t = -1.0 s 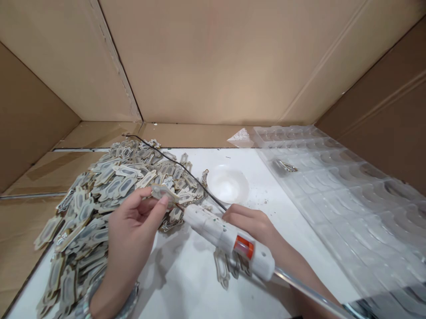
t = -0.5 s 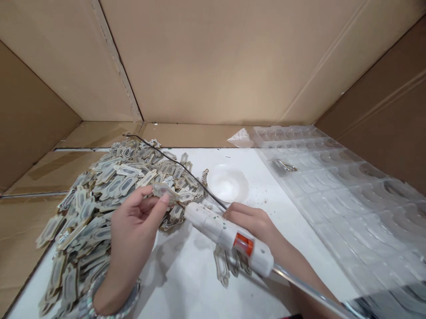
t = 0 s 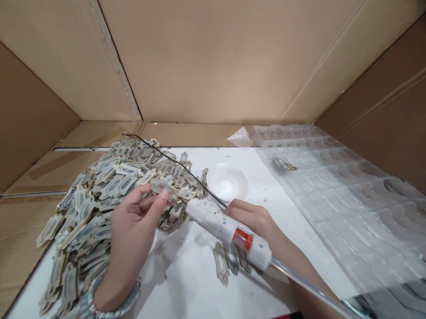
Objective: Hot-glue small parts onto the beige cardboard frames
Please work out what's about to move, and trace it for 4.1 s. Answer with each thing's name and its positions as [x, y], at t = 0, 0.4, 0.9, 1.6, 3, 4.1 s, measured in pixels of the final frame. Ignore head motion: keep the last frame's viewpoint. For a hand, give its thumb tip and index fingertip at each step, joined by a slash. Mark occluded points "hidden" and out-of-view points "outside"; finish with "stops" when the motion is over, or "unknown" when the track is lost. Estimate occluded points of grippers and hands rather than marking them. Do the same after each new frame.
white hot glue gun: [227, 233] [236, 209] [246, 200] [250, 197] [234, 223] [232, 219]
beige cardboard frame: [221, 264] [221, 264] [221, 264] [219, 267] [180, 194] [181, 194]
left hand: [167, 190]/[160, 191] [166, 188]/[160, 178] [179, 202]/[183, 196] [213, 274]/[219, 259] [176, 201]/[176, 199] [176, 202]/[178, 200]
right hand: [223, 228]/[225, 235] [237, 212]/[239, 222] [240, 205]/[247, 215] [241, 199]/[256, 214] [231, 225]/[232, 230] [231, 225]/[239, 232]

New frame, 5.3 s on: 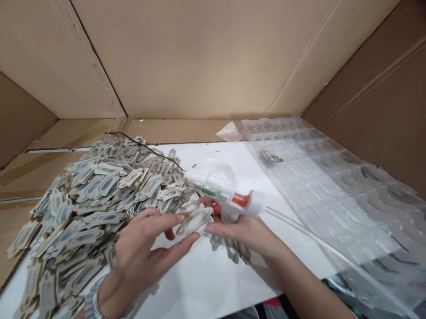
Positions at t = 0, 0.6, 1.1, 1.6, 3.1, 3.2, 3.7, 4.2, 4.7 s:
white hot glue gun: hidden [226, 196] [227, 201] [248, 186] [222, 208] [222, 208] [223, 206] [235, 189] [241, 185]
beige cardboard frame: [195, 221] [199, 234] [203, 255] [158, 193] [155, 198] [155, 198] [151, 196] [156, 194] hidden
left hand: [193, 232]/[186, 221] [191, 216]/[201, 226] [193, 247]/[216, 229] [166, 201]/[157, 184] [164, 204]/[152, 193] [163, 203]/[152, 193] [161, 201]/[147, 193] [164, 198]/[146, 191] [169, 197]/[160, 183]

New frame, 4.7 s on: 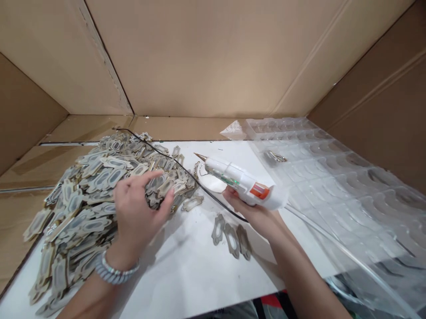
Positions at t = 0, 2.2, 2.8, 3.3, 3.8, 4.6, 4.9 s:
white hot glue gun: [243, 182] [219, 204] [219, 204] [220, 203] [231, 188] [229, 195] [229, 198]
beige cardboard frame: [218, 229] [165, 187] [165, 187] [163, 186] [184, 200] [201, 212] [200, 221]
left hand: [172, 191]/[165, 177] [165, 192]/[147, 197] [163, 188]/[151, 201] [162, 191]/[146, 199] [179, 210]/[155, 208] [190, 218]/[173, 201] [190, 205]/[200, 217]
right hand: [222, 192]/[236, 199] [215, 209]/[230, 218] [217, 209]/[232, 218] [218, 208]/[232, 217] [213, 199]/[233, 206] [208, 218]/[221, 212] [207, 227]/[203, 216]

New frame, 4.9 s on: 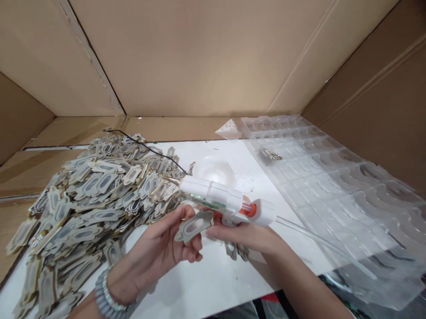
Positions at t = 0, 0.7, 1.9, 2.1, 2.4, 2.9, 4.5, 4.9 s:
white hot glue gun: [225, 200] [232, 192] [216, 213] [216, 213] [217, 212] [218, 212] hidden [246, 182]
beige cardboard frame: [194, 226] [166, 202] [142, 196] [142, 196] [141, 196] [142, 196] hidden hidden
left hand: [185, 210]/[195, 221] [164, 202]/[170, 186] [153, 205]/[127, 193] [154, 204]/[129, 193] [153, 204]/[129, 194] [154, 203]/[130, 193] [162, 188]/[147, 166] [219, 252]/[234, 229]
right hand: [202, 232]/[198, 221] [210, 212]/[211, 205] [199, 223]/[218, 228] stops

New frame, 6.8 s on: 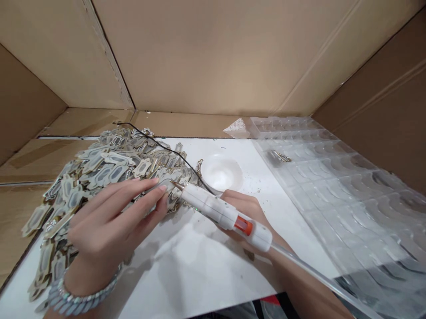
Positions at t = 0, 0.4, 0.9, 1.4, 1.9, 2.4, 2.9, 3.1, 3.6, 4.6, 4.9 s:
white hot glue gun: [225, 216] [226, 215] [227, 213] [236, 205] [248, 195] [248, 198] [243, 220] [233, 224] [229, 222] stops
beige cardboard frame: [164, 186] [163, 186] [163, 185] [200, 213] [216, 228] [218, 240] [150, 192] [154, 197] stops
left hand: [160, 198]/[166, 198] [161, 196]/[167, 195] [159, 196]/[164, 193] [190, 222]/[181, 210] [200, 220]/[200, 223] [205, 230]/[218, 219] [159, 198]/[138, 184] [164, 199]/[142, 189] [164, 199]/[142, 192] [162, 199]/[136, 194] [160, 200]/[133, 194]

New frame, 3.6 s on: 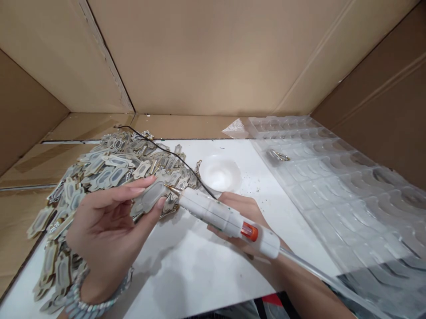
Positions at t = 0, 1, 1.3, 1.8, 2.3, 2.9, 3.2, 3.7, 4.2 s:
white hot glue gun: [226, 221] [227, 220] [228, 218] [240, 199] [240, 192] [260, 179] [259, 179] [241, 207] [223, 222]
beige cardboard frame: [149, 197] [147, 196] [147, 196] [145, 185] [140, 169] hidden hidden hidden hidden
beige cardboard frame: [247, 249] [247, 249] [247, 249] [247, 249] [247, 249] [250, 248] [240, 241] [174, 188] [160, 184]
left hand: [162, 200]/[140, 193] [160, 199]/[135, 195] [158, 201]/[132, 195] [158, 187]/[135, 182] [145, 170]/[131, 159] [236, 239]/[254, 239] [233, 241]/[240, 236] [172, 193]/[167, 188] [159, 193]/[151, 184]
right hand: [208, 224]/[228, 230] [209, 222]/[224, 230] [210, 219]/[227, 229] [217, 205]/[237, 214] [220, 202]/[241, 212] [233, 186]/[249, 206] [232, 186]/[249, 205] [228, 201]/[238, 215] [220, 212]/[221, 223]

